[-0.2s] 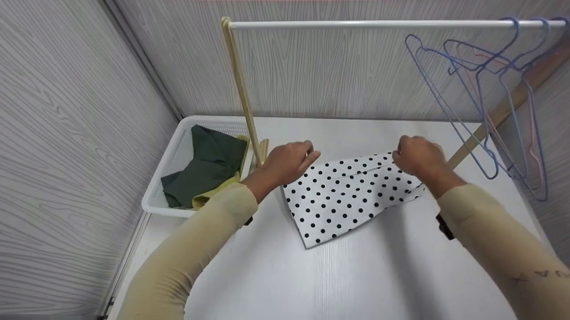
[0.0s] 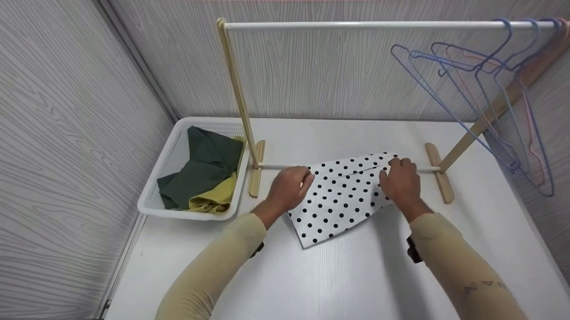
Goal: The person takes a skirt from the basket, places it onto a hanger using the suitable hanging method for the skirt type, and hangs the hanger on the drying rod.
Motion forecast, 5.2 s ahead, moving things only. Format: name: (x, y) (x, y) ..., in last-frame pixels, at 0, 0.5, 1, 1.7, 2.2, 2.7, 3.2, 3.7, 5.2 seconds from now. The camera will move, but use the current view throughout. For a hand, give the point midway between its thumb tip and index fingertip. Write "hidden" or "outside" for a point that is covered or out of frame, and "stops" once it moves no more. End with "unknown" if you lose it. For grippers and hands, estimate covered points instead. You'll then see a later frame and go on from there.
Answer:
white polka-dot skirt: (343, 196) (342, 197) (343, 196) (340, 198) (334, 190) (337, 190) (337, 191) (331, 190) (334, 196)
left hand: (309, 171) (313, 191) (314, 200) (310, 196) (331, 214) (326, 207) (322, 183) (299, 172) (327, 155)
right hand: (385, 161) (365, 182) unknown

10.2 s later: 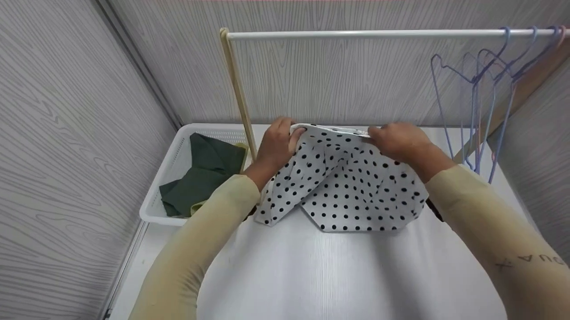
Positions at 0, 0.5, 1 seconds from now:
right hand: (365, 142) (342, 134) unknown

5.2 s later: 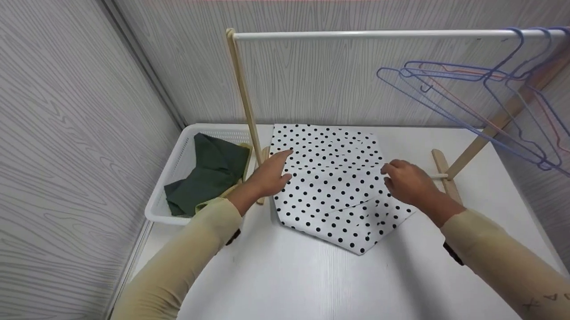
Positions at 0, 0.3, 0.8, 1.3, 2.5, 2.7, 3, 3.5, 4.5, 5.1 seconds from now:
left hand: (287, 158) (310, 197) (317, 212) (326, 208) (300, 235) (298, 239) (299, 241) (294, 197) (250, 179) unknown
right hand: (381, 172) (366, 196) (360, 208) (357, 214) (351, 226) (353, 214) (378, 196) (401, 175) (460, 110) (485, 109)

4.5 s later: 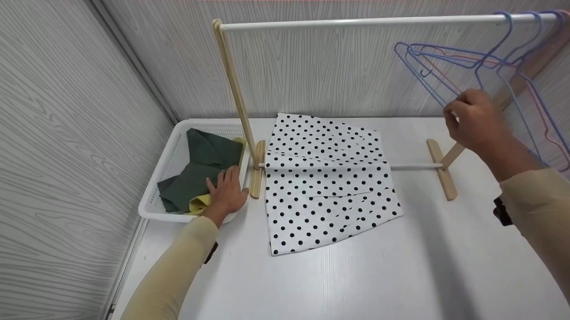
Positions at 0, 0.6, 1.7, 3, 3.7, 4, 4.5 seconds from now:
white polka-dot skirt: (328, 183) (328, 183) (328, 183) (327, 183) (327, 182) (325, 178) (318, 169)
blue wire hanger: (463, 93) (454, 99) (422, 128) (403, 166) (410, 167) (410, 165) (403, 166)
right hand: (445, 107) (472, 107) (427, 137) (405, 177) (412, 162) (415, 160) (406, 161)

